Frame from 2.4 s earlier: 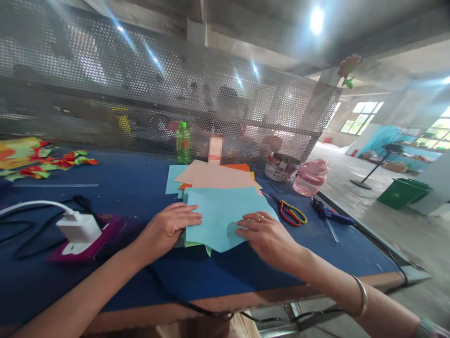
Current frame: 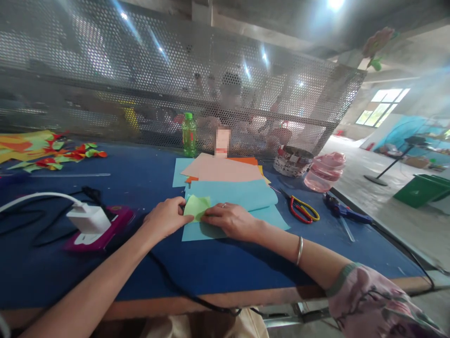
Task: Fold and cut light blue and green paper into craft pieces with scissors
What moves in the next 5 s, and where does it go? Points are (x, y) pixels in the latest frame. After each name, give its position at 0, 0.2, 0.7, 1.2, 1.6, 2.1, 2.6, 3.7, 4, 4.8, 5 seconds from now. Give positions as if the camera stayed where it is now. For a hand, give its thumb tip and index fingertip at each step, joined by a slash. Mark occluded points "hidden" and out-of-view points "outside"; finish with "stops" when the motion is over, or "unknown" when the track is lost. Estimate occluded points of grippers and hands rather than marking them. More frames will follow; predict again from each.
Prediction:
left hand: (192, 216)/(187, 213) (191, 217)/(186, 204) (186, 216)/(184, 202) (184, 216)/(183, 200) (179, 226)/(204, 212) (180, 228)/(203, 217) (179, 231)/(206, 220) stops
right hand: (216, 222)/(202, 221) (216, 223)/(202, 222) (218, 224)/(202, 222) (215, 224)/(202, 222) (216, 223)/(201, 221) (217, 222)/(203, 221) (224, 226)/(209, 221) (231, 226)/(216, 223) (237, 226)/(221, 222) (257, 223)/(240, 216) (263, 221)/(246, 214)

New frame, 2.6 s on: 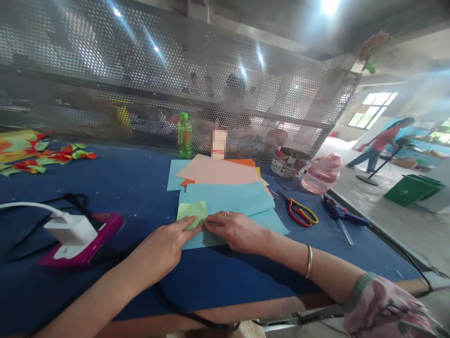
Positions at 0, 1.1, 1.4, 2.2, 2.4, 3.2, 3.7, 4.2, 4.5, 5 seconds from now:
left hand: (173, 239)/(203, 226) (175, 238)/(201, 228) (175, 238)/(201, 228) (176, 237)/(200, 228) (175, 237)/(201, 227) (175, 236)/(196, 229) (165, 239)/(184, 234) unknown
right hand: (221, 232)/(206, 228) (230, 232)/(214, 229) (235, 231)/(219, 227) (256, 228)/(238, 221) (262, 226)/(245, 219) (289, 222)/(270, 215) (288, 221)/(271, 217) (267, 202)/(256, 205) (244, 205)/(238, 198) (240, 219)/(238, 195)

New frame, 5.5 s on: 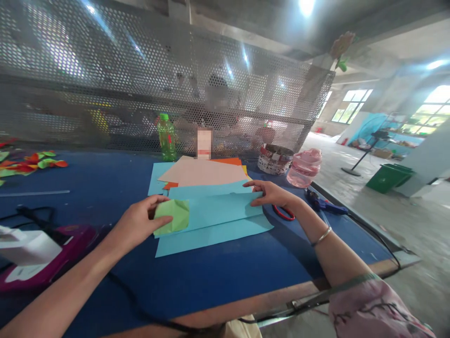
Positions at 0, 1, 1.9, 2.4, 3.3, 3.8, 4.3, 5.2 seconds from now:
light blue paper sheet: (210, 210) (209, 188) (204, 198) (199, 195) (202, 222) (203, 225) (203, 229) (206, 225)
small green paper square: (172, 216) (146, 184) (137, 183) (156, 200) stops
left hand: (173, 215)/(169, 201) (153, 191)/(152, 189) (145, 192)/(144, 185) unknown
right hand: (251, 204)/(244, 187) (257, 174)/(256, 173) (249, 184)/(248, 182) (256, 182)/(256, 181) (243, 215)/(236, 200) (240, 215)/(234, 203) (223, 224)/(221, 204) (215, 240)/(220, 223)

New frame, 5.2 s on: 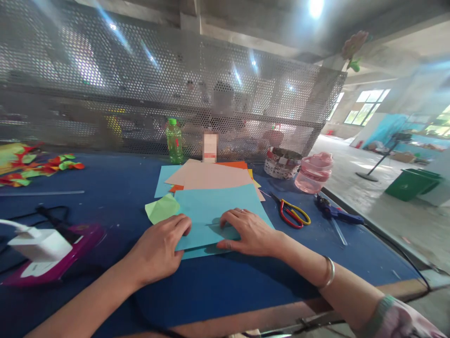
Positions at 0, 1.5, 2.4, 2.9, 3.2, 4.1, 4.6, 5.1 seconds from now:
light blue paper sheet: (209, 230) (205, 225) (206, 218) (211, 216) (214, 217) (220, 223) (220, 222) (216, 224)
left hand: (171, 248)/(186, 240) (183, 219)/(180, 219) (180, 214)/(182, 209) (183, 220)/(185, 215) (184, 223)/(185, 214) (193, 223)/(193, 220) (196, 224)/(197, 219) (198, 227)/(199, 224)
right hand: (218, 246)/(223, 228) (231, 226)/(232, 214) (227, 219)/(226, 203) (225, 221)/(224, 202) (227, 218)/(228, 211) (216, 225)/(218, 216) (214, 223)/(215, 225) (208, 228)/(209, 225)

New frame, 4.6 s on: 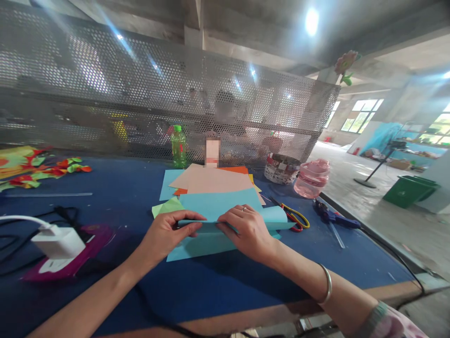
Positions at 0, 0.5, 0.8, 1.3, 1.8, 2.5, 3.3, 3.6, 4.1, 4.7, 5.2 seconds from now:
left hand: (203, 224)/(203, 220) (204, 227)/(205, 225) (204, 226)/(205, 221) (203, 225)/(204, 220) (204, 225)/(206, 222) (206, 230)/(210, 227) (202, 224)/(203, 226) (186, 210)/(186, 213) (206, 226)/(205, 229) (200, 221)/(199, 225) (198, 219)/(195, 225)
right hand: (219, 224)/(220, 225) (214, 228)/(214, 225) (217, 224)/(217, 227) (220, 222)/(220, 226) (220, 224)/(220, 227) (216, 229)/(217, 231) (220, 224)/(221, 231) (227, 218)/(228, 223) (217, 229)/(219, 232) (221, 222)/(222, 223) (222, 220)/(225, 222)

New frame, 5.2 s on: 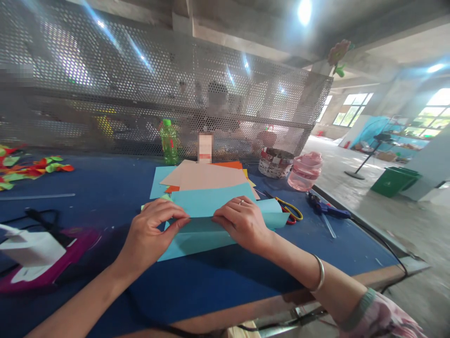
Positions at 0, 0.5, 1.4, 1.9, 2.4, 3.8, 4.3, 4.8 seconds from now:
light blue paper sheet: (214, 221) (215, 223) (205, 214) (199, 211) (198, 214) (179, 222) (173, 220) (160, 220)
left hand: (188, 218)/(186, 223) (183, 214)/(178, 219) (167, 206)/(163, 210) (159, 205)/(155, 206) unknown
right hand: (214, 217)/(218, 219) (219, 211)/(224, 214) (230, 202)/(235, 204) (237, 195)/(240, 200) (238, 194)/(241, 201) (227, 210)/(233, 212) (234, 201)/(237, 207) (240, 194)/(238, 192)

